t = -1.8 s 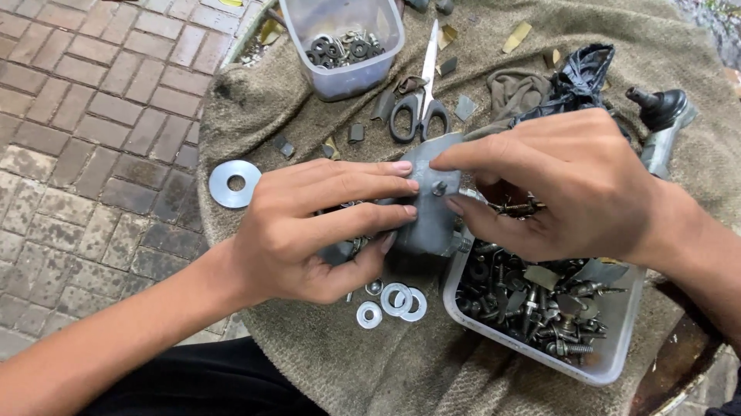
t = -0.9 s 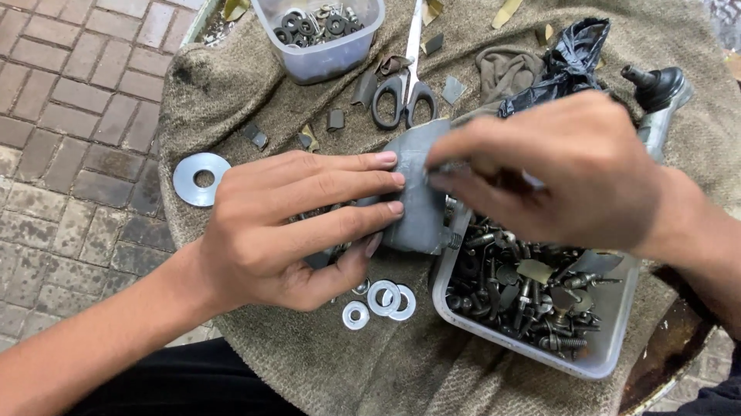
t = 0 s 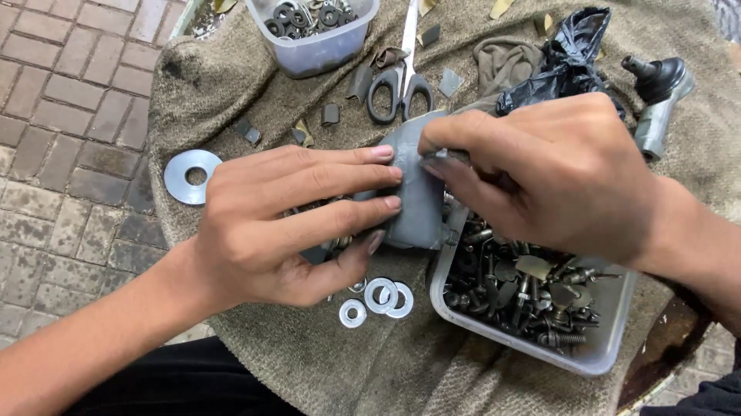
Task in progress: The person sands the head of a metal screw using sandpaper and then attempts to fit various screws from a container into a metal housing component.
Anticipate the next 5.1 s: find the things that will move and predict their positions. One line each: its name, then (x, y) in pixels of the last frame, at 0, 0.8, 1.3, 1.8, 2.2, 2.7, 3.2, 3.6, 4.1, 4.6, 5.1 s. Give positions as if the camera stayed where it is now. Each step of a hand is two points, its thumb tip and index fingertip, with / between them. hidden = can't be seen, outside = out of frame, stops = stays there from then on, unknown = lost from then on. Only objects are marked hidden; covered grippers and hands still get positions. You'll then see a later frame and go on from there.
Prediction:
small metal screw: (432, 155) (436, 160) (443, 151) (452, 142) (490, 136) hidden hidden hidden hidden hidden hidden
left hand: (380, 224)/(396, 207) (378, 224)/(397, 205) (371, 220)/(395, 204) (377, 223)/(400, 207) (379, 226)/(398, 208) (377, 222)/(398, 207) (387, 207)/(402, 198) stops
right hand: (434, 183)/(419, 169) (434, 178)/(416, 172) (432, 187)/(417, 183) (456, 135)/(453, 131) (505, 114)/(473, 145) (462, 171)/(470, 187) (520, 161)/(536, 157) (571, 197)/(482, 191) (572, 167)/(518, 182) (545, 199)/(573, 226) (550, 222)/(543, 236)

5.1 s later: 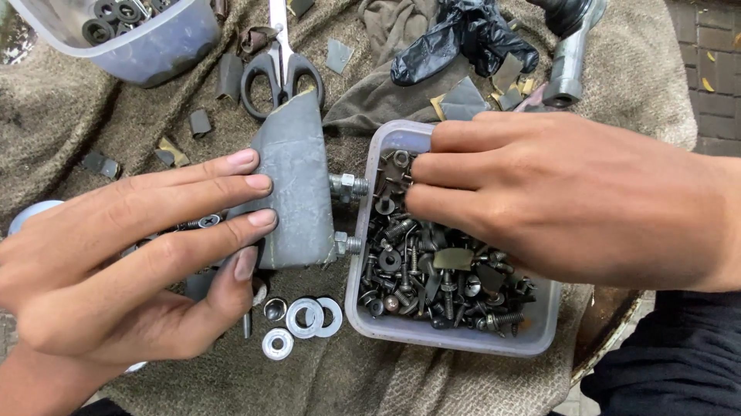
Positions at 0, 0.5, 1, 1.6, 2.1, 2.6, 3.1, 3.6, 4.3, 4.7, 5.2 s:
right hand: (461, 207)/(457, 223) (463, 180)/(456, 202) (459, 210)/(447, 217) (495, 201)/(438, 211) (424, 286)/(425, 261) (392, 228)/(374, 209) (396, 239)/(380, 227) (401, 240)/(374, 221) (423, 215)/(394, 216) (475, 279)/(445, 265) (494, 274)/(486, 281)

